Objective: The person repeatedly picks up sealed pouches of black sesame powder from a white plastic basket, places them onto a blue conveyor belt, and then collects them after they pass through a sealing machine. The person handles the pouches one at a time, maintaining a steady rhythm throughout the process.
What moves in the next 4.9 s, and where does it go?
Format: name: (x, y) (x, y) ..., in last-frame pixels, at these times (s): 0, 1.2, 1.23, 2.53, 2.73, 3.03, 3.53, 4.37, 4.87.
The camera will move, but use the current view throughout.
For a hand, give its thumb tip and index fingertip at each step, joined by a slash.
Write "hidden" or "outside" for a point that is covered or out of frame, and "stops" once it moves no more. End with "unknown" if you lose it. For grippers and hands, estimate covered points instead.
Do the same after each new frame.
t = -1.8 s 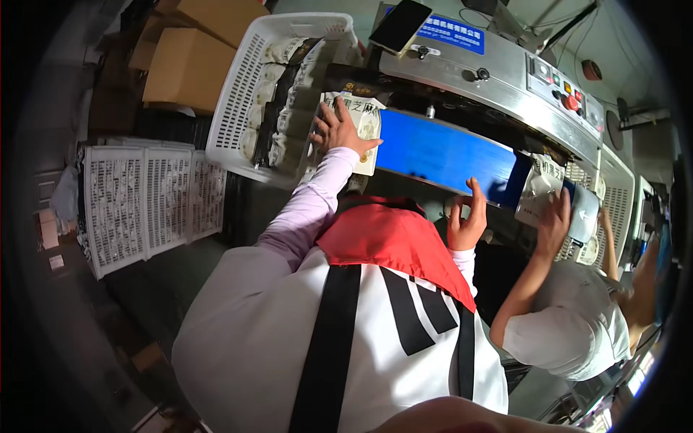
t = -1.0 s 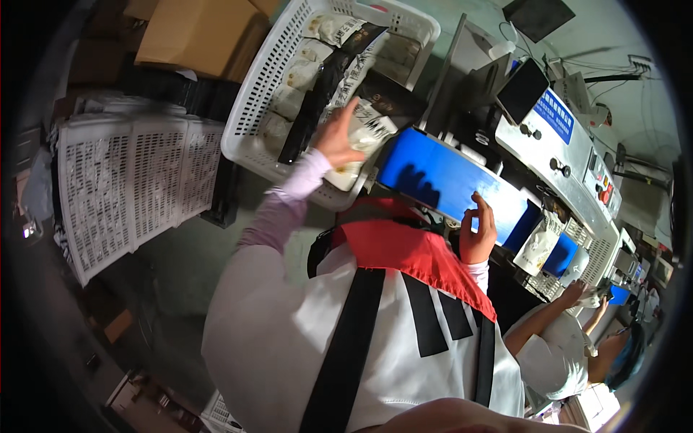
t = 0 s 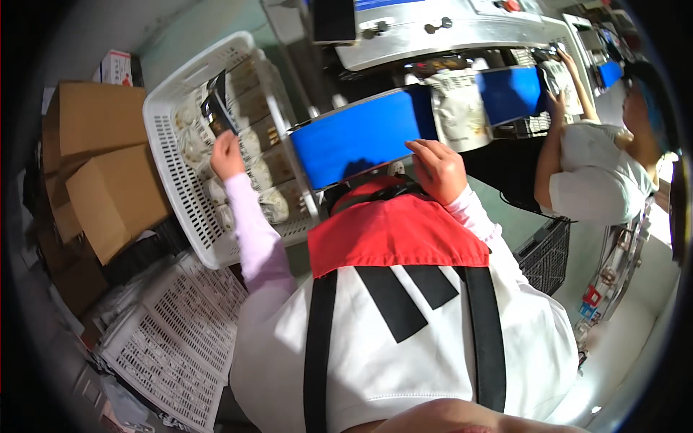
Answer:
black and white sesame powder pouch: (459, 106) (415, 119) (413, 119) (325, 148) (312, 151) (289, 154) (214, 165) (220, 155) (220, 155)
black and white sesame powder pouch: (559, 80) (559, 80) (559, 80) (493, 87) (487, 88) (476, 88) (468, 97) (450, 98) (430, 105)
left hand: (235, 138)/(231, 132) (416, 123)/(362, 99) (415, 122)/(361, 99) (349, 145)/(288, 128) (338, 148)/(280, 133) (306, 158)/(260, 142) (241, 174)/(227, 149) (382, 122)/(355, 102) (407, 111)/(352, 90)
right hand: (418, 161)/(410, 145) (478, 168)/(476, 158) (479, 168)/(477, 158) (490, 95)/(508, 77) (485, 96)/(504, 77) (478, 98)/(497, 79) (471, 110)/(490, 90) (450, 125)/(459, 103) (496, 122)/(501, 108)

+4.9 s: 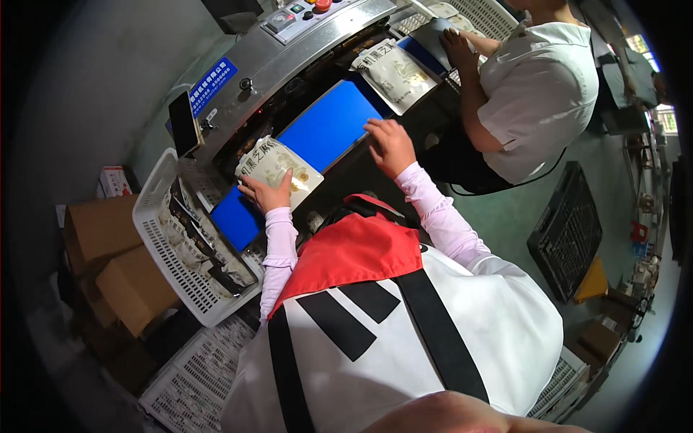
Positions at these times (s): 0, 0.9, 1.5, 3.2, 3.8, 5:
black and white sesame powder pouch: (276, 173) (268, 178) (253, 189) (202, 261) (210, 264) (209, 259)
black and white sesame powder pouch: (394, 74) (379, 80) (370, 88) (295, 149) (272, 174) (233, 215)
black and white sesame powder pouch: hidden (301, 87) (301, 87) (301, 87) (301, 87) (332, 108)
left hand: (291, 171)/(241, 176) (292, 169)/(234, 183) (276, 183)/(224, 189) (224, 273)/(213, 249) (235, 237)/(217, 238) (252, 202)/(214, 215)
right hand: (371, 143)/(368, 128) (385, 98)/(389, 69) (381, 106)/(385, 75) (327, 169)/(320, 131) (324, 195)/(304, 165) (359, 111)/(353, 86)

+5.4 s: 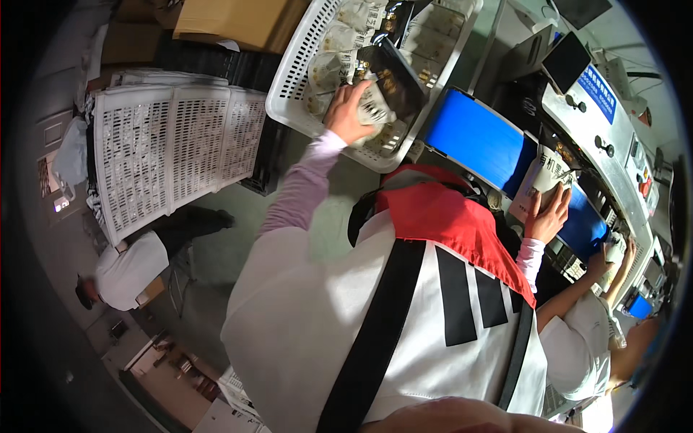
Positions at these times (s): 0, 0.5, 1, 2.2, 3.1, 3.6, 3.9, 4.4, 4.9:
black and white sesame powder pouch: (375, 99) (328, 108) (320, 104) (353, 109) stops
black and white sesame powder pouch: (544, 182) (528, 158) (516, 144) (499, 141) (453, 25) (485, 25) stops
black and white sesame powder pouch: (614, 257) (614, 257) (614, 257) (589, 221) (571, 217) (556, 185) (534, 175) (522, 160) (522, 155)
black and white sesame powder pouch: hidden hidden hidden (624, 270) (624, 270) (624, 270) (624, 270) (609, 239) (601, 236)
left hand: (371, 125)/(369, 81) (343, 121)/(327, 85) (348, 113)/(323, 93) (469, 114)/(435, 85) (445, 26)/(435, 38) (441, 43)/(426, 35) (518, 163)/(499, 135) (516, 155)/(498, 122) (513, 153)/(489, 115)
right hand: (539, 192)/(562, 182) (522, 182)/(549, 170) (496, 173)/(523, 156) (576, 225)/(599, 226) (560, 223)/(588, 222) (548, 205)/(576, 202) (569, 229)/(588, 223) (593, 244)/(615, 249) (588, 241)/(614, 241)

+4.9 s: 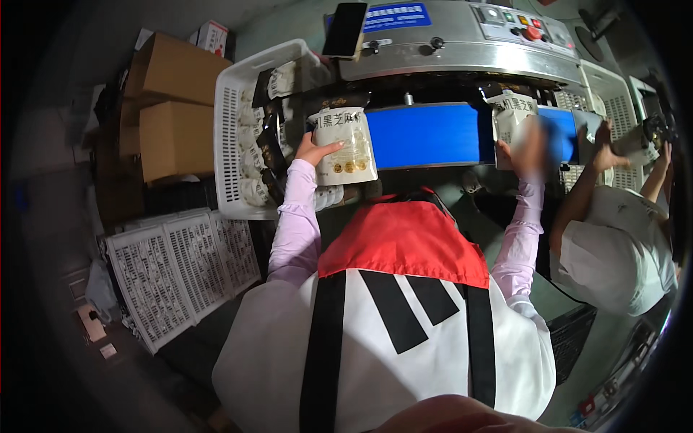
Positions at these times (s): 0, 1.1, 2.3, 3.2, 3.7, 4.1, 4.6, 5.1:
black and white sesame powder pouch: (342, 141) (274, 132) (308, 103) (350, 71) stops
black and white sesame powder pouch: (514, 126) (497, 128) (425, 129) (370, 129) (366, 132) (370, 129) (344, 124) (348, 129)
black and white sesame powder pouch: (632, 152) (632, 152) (632, 152) (521, 112) (517, 114) (521, 115) (507, 115) (480, 113)
left hand: (341, 145)/(319, 133) (273, 151)/(253, 133) (310, 103)/(313, 117) (362, 133)/(338, 119) (361, 129)/(340, 123) (366, 129)/(343, 118) (347, 131)/(318, 113) (343, 128)/(318, 115)
right hand: (500, 143)/(530, 115) (480, 144)/(509, 113) (408, 151)/(442, 120) (511, 124)/(536, 97) (504, 126)/(531, 98) (509, 128)/(536, 101) (496, 129)/(525, 101) (466, 129)/(495, 98)

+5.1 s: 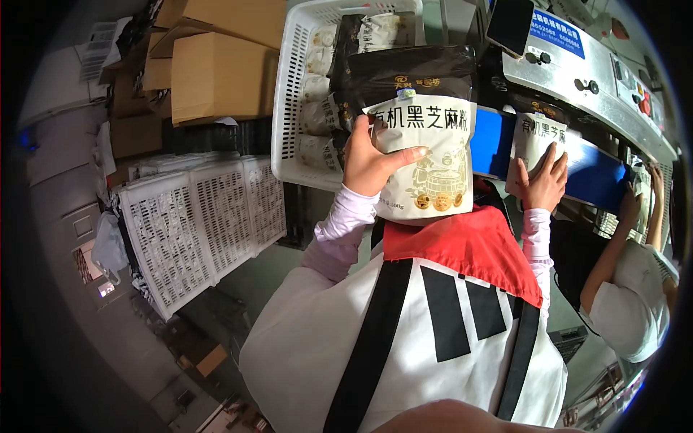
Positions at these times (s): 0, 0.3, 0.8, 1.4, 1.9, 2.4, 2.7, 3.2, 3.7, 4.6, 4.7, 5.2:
black and white sesame powder pouch: (420, 143) (421, 147) (419, 147) (383, 111) (416, 99) (419, 94) (421, 90) (424, 84) stops
black and white sesame powder pouch: (537, 152) (527, 147) (515, 142) (513, 139) (505, 134) (524, 141) (548, 156) (415, 136) (400, 124) (415, 124) stops
black and white sesame powder pouch: (641, 195) (641, 195) (641, 195) (641, 195) (641, 195) (641, 195) (641, 195) (641, 195) (616, 163) (581, 162) (574, 160) (548, 150)
left hand: (421, 150)/(394, 122) (424, 156)/(396, 126) (421, 155)/(396, 123) (378, 107)/(355, 108) (434, 111)/(429, 125) (498, 143)/(477, 118) (515, 153)/(489, 125) (393, 129)/(381, 132) (397, 127)/(386, 140) (544, 149)/(505, 107) (536, 145)/(503, 110) (520, 138)/(481, 109)
right hand: (519, 160)/(556, 143) (509, 163)/(542, 137) (496, 165)/(533, 134) (494, 167)/(540, 138) (485, 164)/(528, 132) (496, 180)/(531, 130) (512, 194)/(550, 140) (561, 166)/(578, 137) (566, 182)/(593, 163) (557, 190)/(569, 171) (555, 190)/(566, 170) (546, 187)/(552, 166)

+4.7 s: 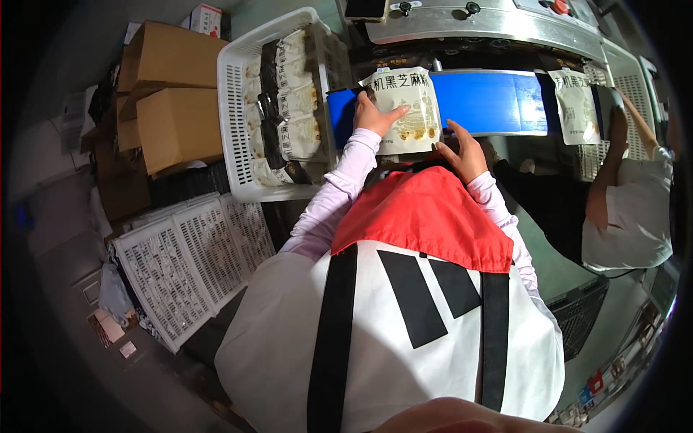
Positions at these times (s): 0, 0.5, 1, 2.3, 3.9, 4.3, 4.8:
black and white sesame powder pouch: (404, 107) (381, 111) (357, 114) (308, 165) (317, 172) hidden hidden
black and white sesame powder pouch: (576, 105) (576, 105) (576, 105) (576, 105) (430, 111) (355, 76) (379, 104)
left hand: (405, 110)/(366, 94) (384, 112)/(347, 102) (366, 111)/(332, 106) (343, 179)/(314, 140) (275, 117)/(268, 118) (354, 129)/(343, 105) (347, 117)/(303, 104)
right hand: (439, 145)/(449, 120) (427, 146)/(429, 123) (419, 147)/(418, 128) (403, 159)/(399, 143) (429, 126)/(459, 86) (400, 140)/(416, 102) (496, 173)/(499, 165)

